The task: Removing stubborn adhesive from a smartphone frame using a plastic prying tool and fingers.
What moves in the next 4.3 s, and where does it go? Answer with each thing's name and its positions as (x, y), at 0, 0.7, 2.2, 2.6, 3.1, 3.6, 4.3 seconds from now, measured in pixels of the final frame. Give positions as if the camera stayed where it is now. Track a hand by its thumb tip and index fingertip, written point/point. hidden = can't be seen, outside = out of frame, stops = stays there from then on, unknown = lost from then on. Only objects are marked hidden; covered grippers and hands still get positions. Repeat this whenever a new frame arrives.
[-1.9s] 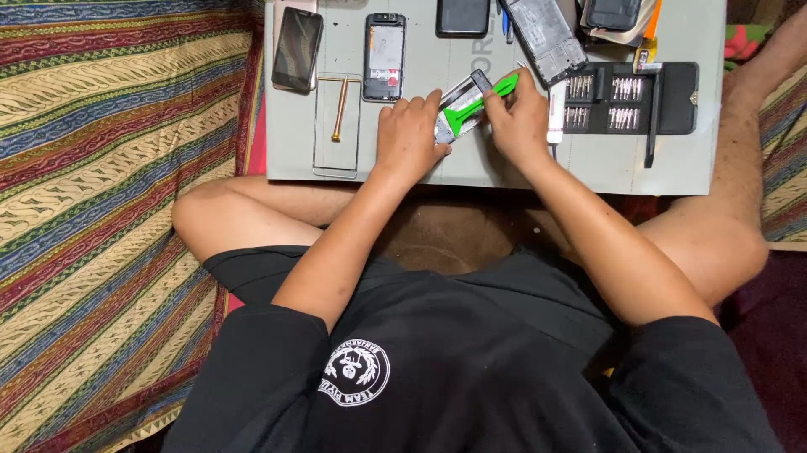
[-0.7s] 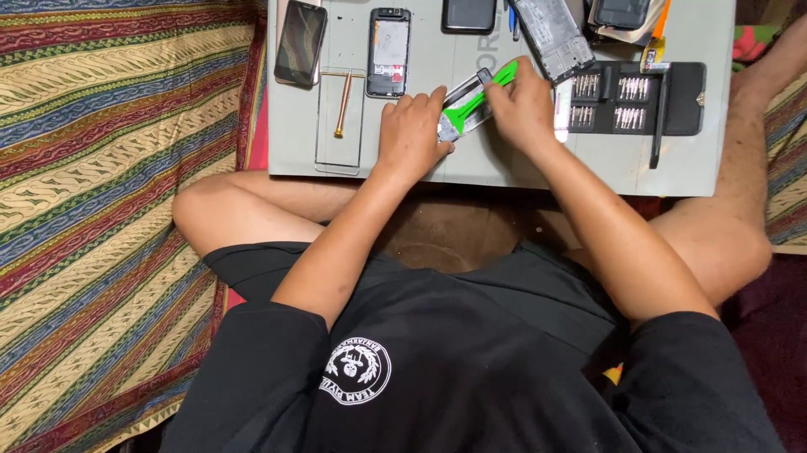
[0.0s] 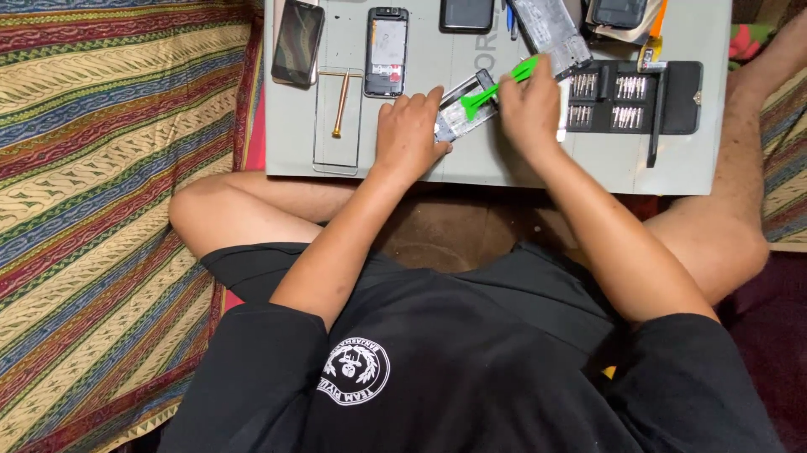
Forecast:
green plastic prying tool: (499, 86) (513, 82) (481, 103) (482, 102) (483, 101) (502, 89) (483, 103)
right hand: (511, 77)/(520, 76) (529, 71)/(538, 70) (491, 95)/(504, 89) (493, 93)/(509, 90) (494, 91)/(510, 85) (513, 81)/(527, 77) (494, 91)/(508, 87)

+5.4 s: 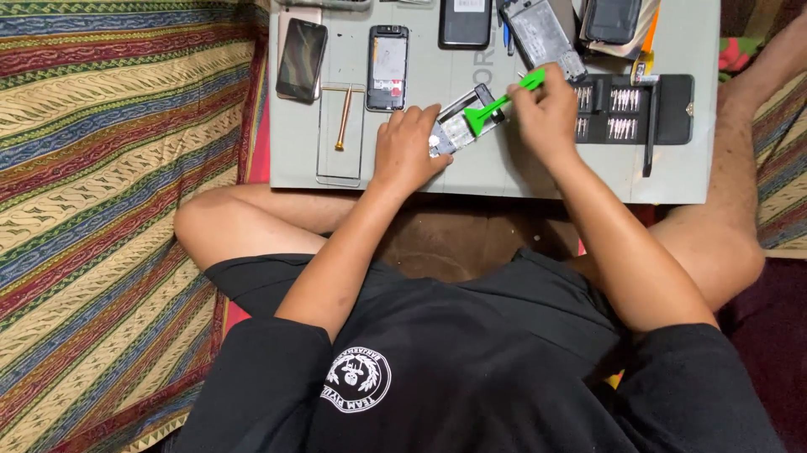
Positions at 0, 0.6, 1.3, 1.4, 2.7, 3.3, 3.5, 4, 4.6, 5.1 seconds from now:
green plastic prying tool: (507, 98) (523, 107) (516, 111) (517, 111) (477, 130) (548, 83) (555, 77) (557, 76) (553, 72) (563, 69)
silver smartphone frame: (459, 123) (460, 122) (459, 123) (459, 123) (454, 123) (454, 121) (458, 116) (469, 94) (475, 88) (475, 84)
left hand: (443, 158)/(435, 106) (442, 154)/(443, 111) (443, 160)/(442, 123) (443, 159)/(442, 123) (441, 160)/(433, 117) (440, 154)/(430, 105) (444, 150)/(433, 96) (451, 132)/(439, 83) (457, 128)/(438, 79) (457, 133)/(430, 80)
right hand: (517, 90)/(526, 89) (524, 107)/(530, 100) (511, 124)/(510, 115) (512, 125)/(511, 115) (473, 133)/(471, 126) (526, 93)/(526, 85) (531, 86)/(531, 79) (534, 85)/(533, 76) (529, 84)/(537, 92) (534, 80)/(544, 88)

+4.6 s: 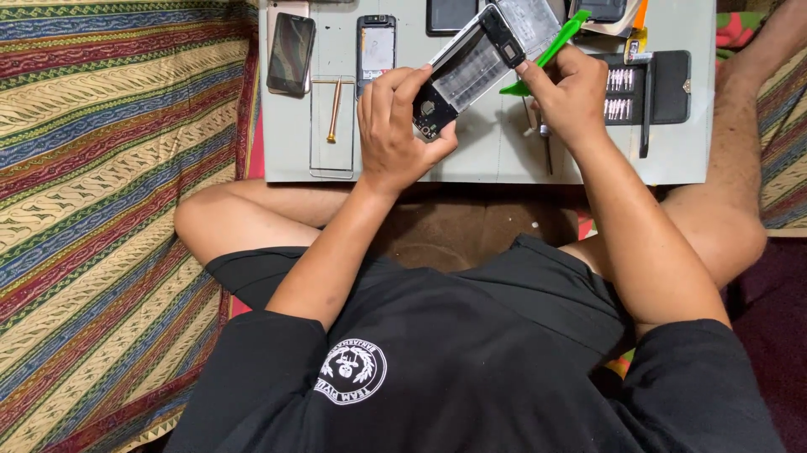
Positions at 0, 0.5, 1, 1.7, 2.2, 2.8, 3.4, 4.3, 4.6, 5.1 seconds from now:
green plastic prying tool: (549, 53) (559, 48) (557, 52) (522, 99) (501, 118) (516, 116) (498, 111) (477, 122) (479, 110) (469, 115)
silver smartphone frame: (464, 73) (464, 69) (462, 70) (465, 74) (475, 87) (483, 93) (457, 117) stops
left hand: (449, 116)/(424, 66) (448, 120)/(416, 66) (447, 126)/(414, 68) (415, 98)/(449, 87) (424, 103)/(451, 88) (435, 109)/(462, 93) (430, 104)/(437, 104) (458, 150)/(440, 95) stops
right hand: (523, 67)/(533, 74) (528, 62)/(540, 69) (535, 64)/(545, 79) (498, 90)/(508, 72) (479, 110)/(483, 97) (492, 109)/(494, 100) (481, 103)/(480, 99) (473, 135)/(470, 110) (490, 121)/(482, 109) (486, 128)/(481, 124)

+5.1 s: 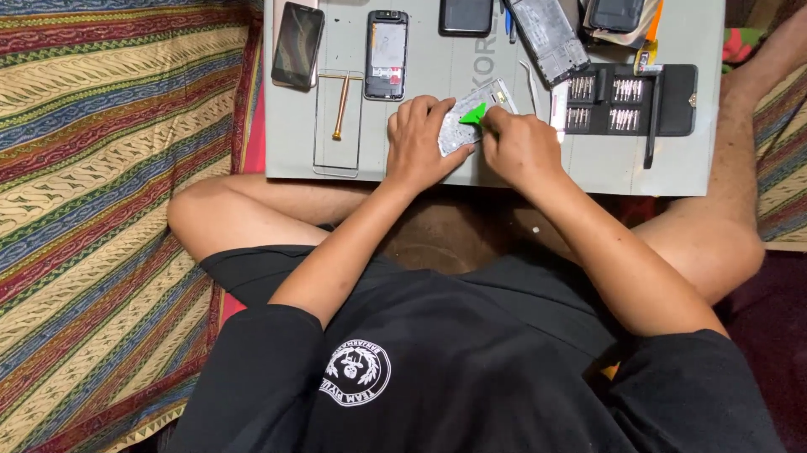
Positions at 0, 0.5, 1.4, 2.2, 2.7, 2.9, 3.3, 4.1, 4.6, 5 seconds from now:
green plastic prying tool: (479, 117) (474, 110) (474, 114) (473, 110) (473, 103) (472, 105) (473, 108) (473, 120) (468, 108) (484, 97)
right hand: (496, 131)/(491, 127) (487, 126)/(482, 122) (487, 127)/(487, 125) (485, 125)/(488, 125) (480, 127)/(485, 125) (478, 124)/(486, 123) (483, 126)/(489, 126) (485, 133)/(486, 133) (483, 123)/(480, 121) (497, 109)/(496, 103)

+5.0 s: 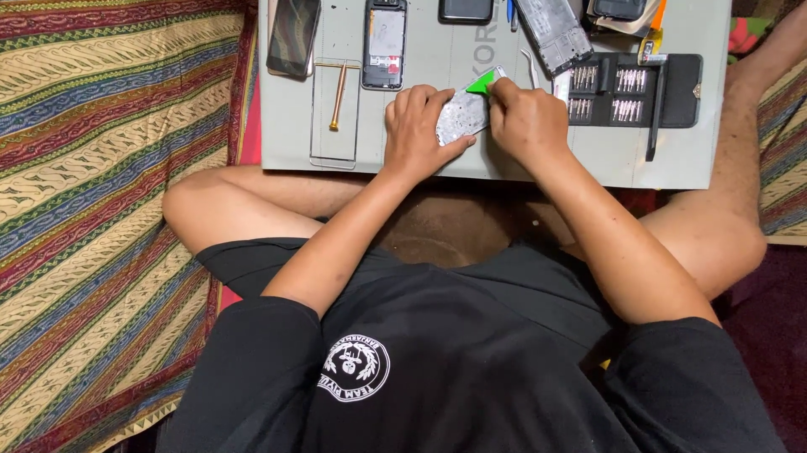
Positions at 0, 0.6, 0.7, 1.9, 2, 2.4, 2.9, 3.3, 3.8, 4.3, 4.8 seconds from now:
green plastic prying tool: (485, 86) (451, 113) (455, 115) (483, 88) (483, 85) (473, 94) (463, 102) (455, 108) (457, 105) (462, 133) (478, 124)
right hand: (500, 98)/(498, 91) (464, 124)/(465, 116) (469, 120)/(469, 113) (493, 95)/(496, 92) (492, 95)/(495, 92) (483, 110)/(487, 107) (473, 115)/(479, 114) (468, 120)/(471, 113) (467, 125)/(471, 102) (475, 146)/(480, 142) (489, 133)/(499, 133)

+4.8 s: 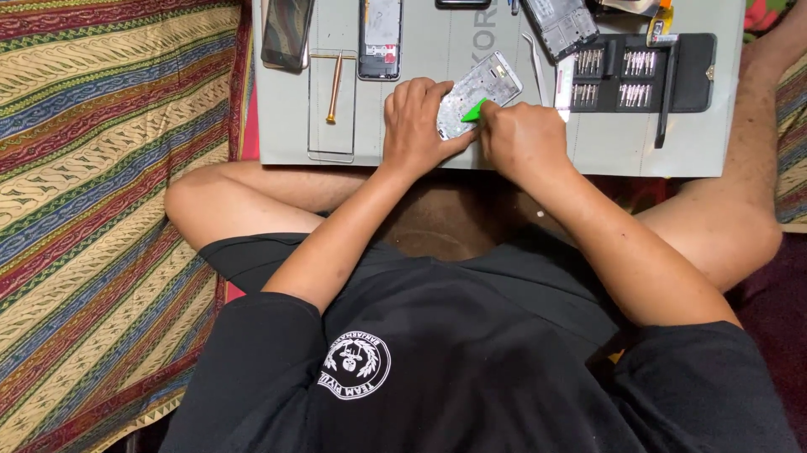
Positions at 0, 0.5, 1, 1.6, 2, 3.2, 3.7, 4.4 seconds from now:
green plastic prying tool: (478, 113) (477, 91) (488, 81) (481, 79) (487, 69) (473, 83) (465, 89) (479, 73)
right hand: (490, 123)/(501, 123) (490, 100)/(496, 99) (506, 94)/(505, 89) (499, 91)/(496, 87) (501, 80)/(502, 75) (486, 92)/(488, 91) (478, 99)/(479, 92) (490, 88)/(492, 80)

